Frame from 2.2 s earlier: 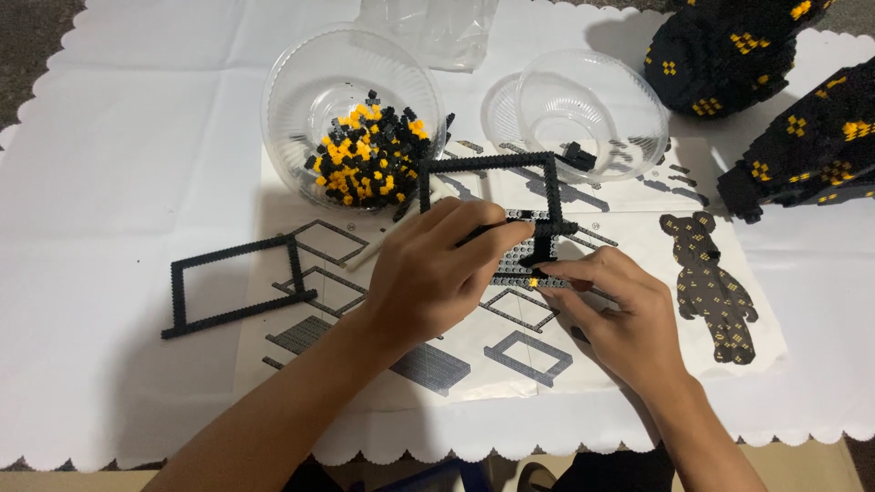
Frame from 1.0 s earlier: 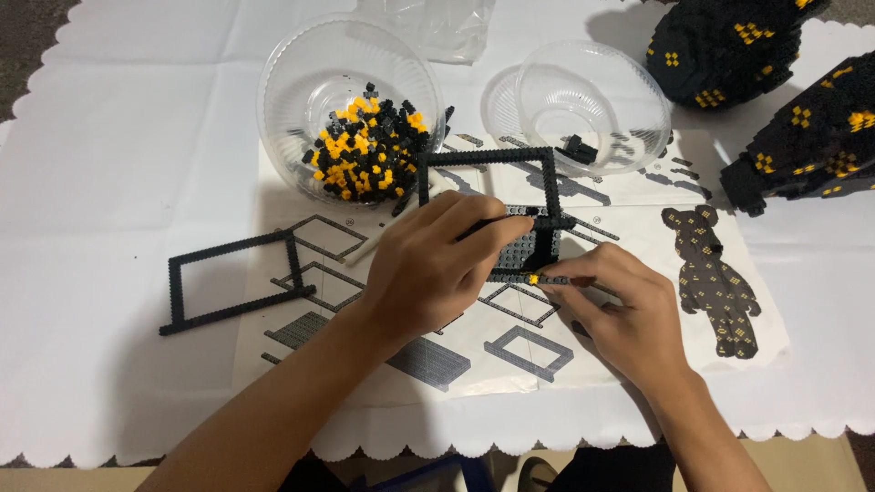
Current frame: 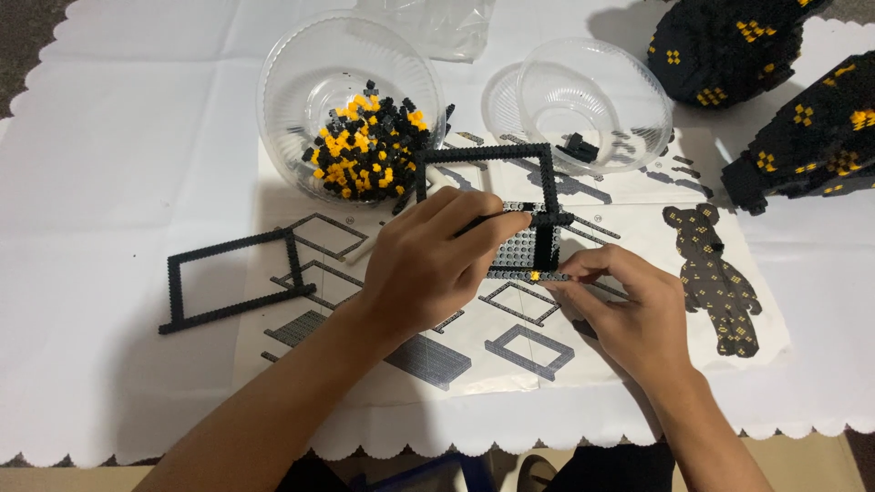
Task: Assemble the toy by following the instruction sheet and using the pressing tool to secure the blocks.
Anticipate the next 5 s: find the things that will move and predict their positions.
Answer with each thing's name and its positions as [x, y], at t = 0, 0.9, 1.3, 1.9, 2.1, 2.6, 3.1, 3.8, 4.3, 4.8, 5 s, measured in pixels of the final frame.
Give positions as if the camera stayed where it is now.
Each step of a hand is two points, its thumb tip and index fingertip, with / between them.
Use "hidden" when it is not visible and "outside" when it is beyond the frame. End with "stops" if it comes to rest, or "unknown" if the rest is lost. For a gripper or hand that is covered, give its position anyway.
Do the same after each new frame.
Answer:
black rectangular brick frame: [487, 186] [487, 186] [486, 186] [489, 189] [490, 190] [504, 213] [512, 229] stops
left hand: [491, 228]/[523, 222] [494, 229]/[524, 223] [494, 231]/[523, 223] [494, 231]/[525, 228] [495, 234]/[528, 229] [505, 245]/[541, 241] [524, 261]/[543, 255] [526, 266]/[539, 261] [524, 267]/[535, 259] [524, 266]/[537, 257] [525, 264]/[542, 244]
right hand: [554, 284]/[565, 273] [554, 285]/[563, 272] [548, 284]/[553, 272] [552, 283]/[547, 269] [549, 280]/[544, 266] [549, 288]/[583, 227] [555, 287]/[577, 231] [553, 280]/[562, 242] [554, 281]/[561, 242] [557, 285]/[564, 240] [557, 282]/[569, 232]

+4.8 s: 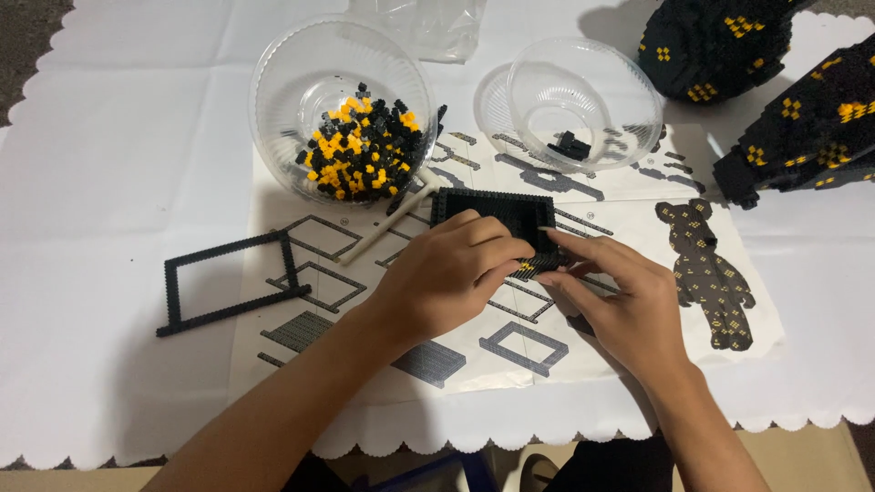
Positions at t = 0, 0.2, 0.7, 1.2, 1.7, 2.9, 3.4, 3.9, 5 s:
black rectangular brick frame: [495, 227] [495, 228] [495, 227] [494, 226] [493, 223] [486, 207] [504, 213] [506, 208] [488, 179]
left hand: [512, 262]/[525, 253] [513, 261]/[529, 240] [508, 264]/[529, 251] [505, 263]/[523, 254] [509, 260]/[524, 250] [494, 244]/[517, 242] [500, 251]/[534, 253] [504, 244]/[528, 248] [500, 217]/[522, 219]
right hand: [545, 280]/[551, 236] [545, 278]/[555, 228] [544, 277]/[556, 227] [546, 276]/[556, 227] [555, 277]/[569, 219] [554, 272]/[568, 250] [567, 264]/[573, 254] [565, 271]/[574, 253] [560, 273]/[552, 241]

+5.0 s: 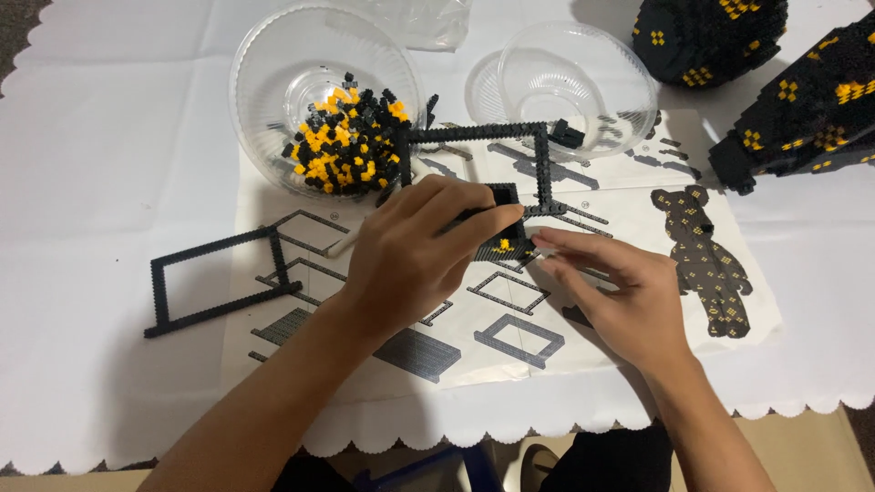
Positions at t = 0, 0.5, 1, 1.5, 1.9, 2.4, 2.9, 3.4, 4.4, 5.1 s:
black rectangular brick frame: [476, 172] [475, 175] [492, 192] [498, 202] [455, 159] [454, 174] [449, 173] [457, 176] stops
black brick box with yellow marks: [470, 223] [466, 223] [443, 222] [443, 222] [443, 222] [443, 222] [452, 222] [469, 230] stops
left hand: [490, 211]/[512, 212] [486, 207]/[510, 213] [482, 224]/[520, 235] [488, 234]/[527, 241] [478, 204]/[499, 193] [465, 201]/[492, 206] [455, 201]/[486, 202] [459, 205]/[492, 209] [461, 204]/[492, 206] [468, 207]/[495, 206]
right hand: [553, 266]/[544, 234] [545, 264]/[543, 228] [567, 253]/[557, 231] [578, 246]/[561, 237] [583, 238]/[571, 220] [550, 261]/[537, 225] [539, 273]/[517, 228] [546, 265]/[541, 225] [544, 271]/[536, 216] [526, 265]/[540, 232]

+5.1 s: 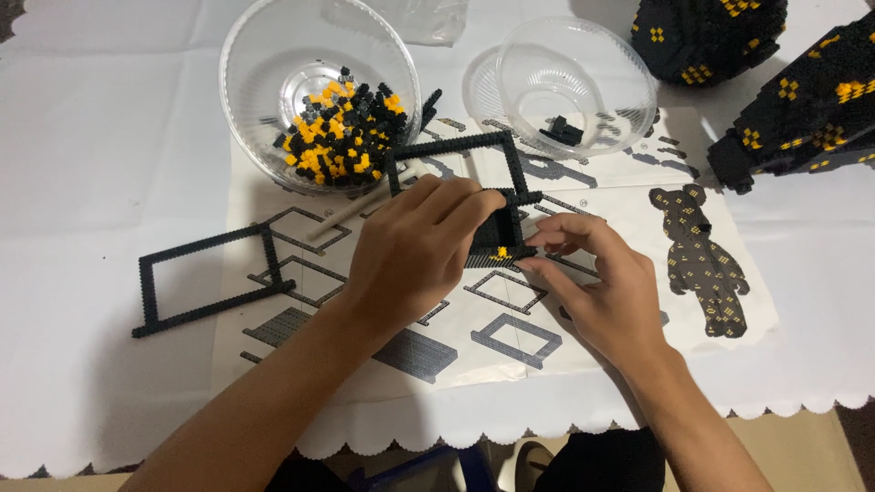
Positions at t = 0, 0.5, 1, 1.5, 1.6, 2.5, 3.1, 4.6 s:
black rectangular brick frame: [457, 174] [451, 159] stops
right hand: [525, 264]/[540, 230] [527, 273]/[540, 256] [528, 276]/[527, 270] [526, 278]/[520, 268] [525, 276]/[522, 268] [528, 276]/[524, 268] [525, 276]/[516, 264] [531, 271]/[513, 259]

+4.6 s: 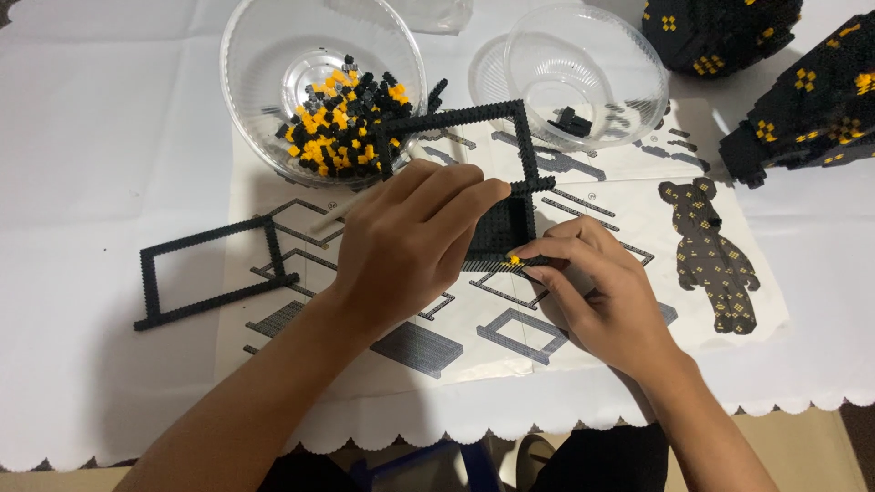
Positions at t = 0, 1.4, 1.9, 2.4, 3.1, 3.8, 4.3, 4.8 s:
black rectangular brick frame: [457, 153] [471, 187] [483, 217] [474, 220] [473, 222] [471, 217] [475, 223] [478, 225]
left hand: [476, 193]/[502, 192] [490, 218]/[508, 225] [491, 243]/[522, 245] [488, 256]/[512, 250] [488, 259]/[508, 255] [489, 264]/[487, 239] [202, 312]/[159, 251] [311, 245]/[312, 216]
right hand: [536, 268]/[518, 255] [530, 271]/[517, 253] [544, 269]/[575, 229] [540, 264]/[546, 245] [535, 274]/[547, 240] [512, 262]/[491, 177] [515, 269]/[495, 176] [518, 272]/[495, 180]

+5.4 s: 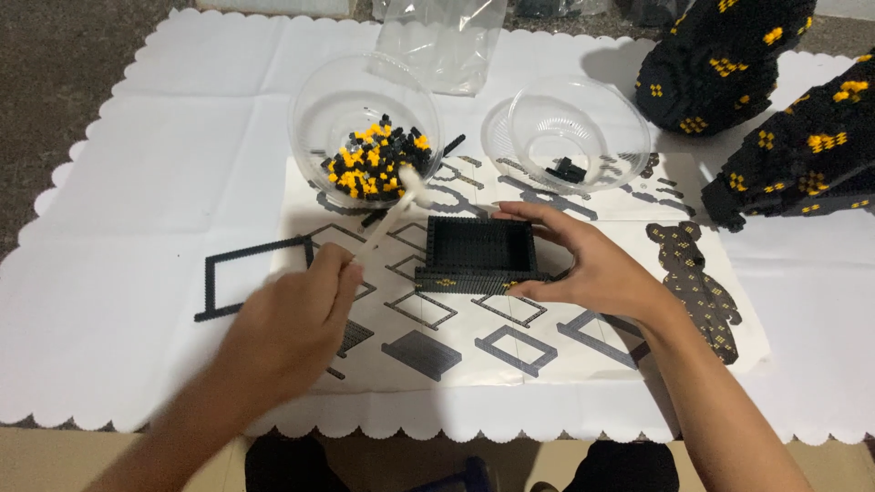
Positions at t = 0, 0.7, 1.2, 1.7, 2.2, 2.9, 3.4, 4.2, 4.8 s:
white plastic mallet tool: [383, 228] [494, 276] [454, 274] [457, 280] [459, 272] [440, 273] [416, 271] [416, 259] [417, 273]
left hand: [343, 269]/[344, 275] [449, 328]/[441, 317] [419, 330]/[412, 311] [428, 331]/[423, 325] [429, 339]/[428, 303] [404, 329]/[413, 302] [391, 313]/[396, 311] [393, 318]/[401, 286] [377, 319]/[419, 254]
right hand: [509, 296]/[498, 204] [509, 291]/[496, 199] [508, 291]/[498, 202] [510, 285]/[494, 202] [511, 282]/[493, 201] [512, 287]/[495, 202] [471, 290]/[458, 230] [475, 295]/[457, 218] [482, 294]/[460, 217]

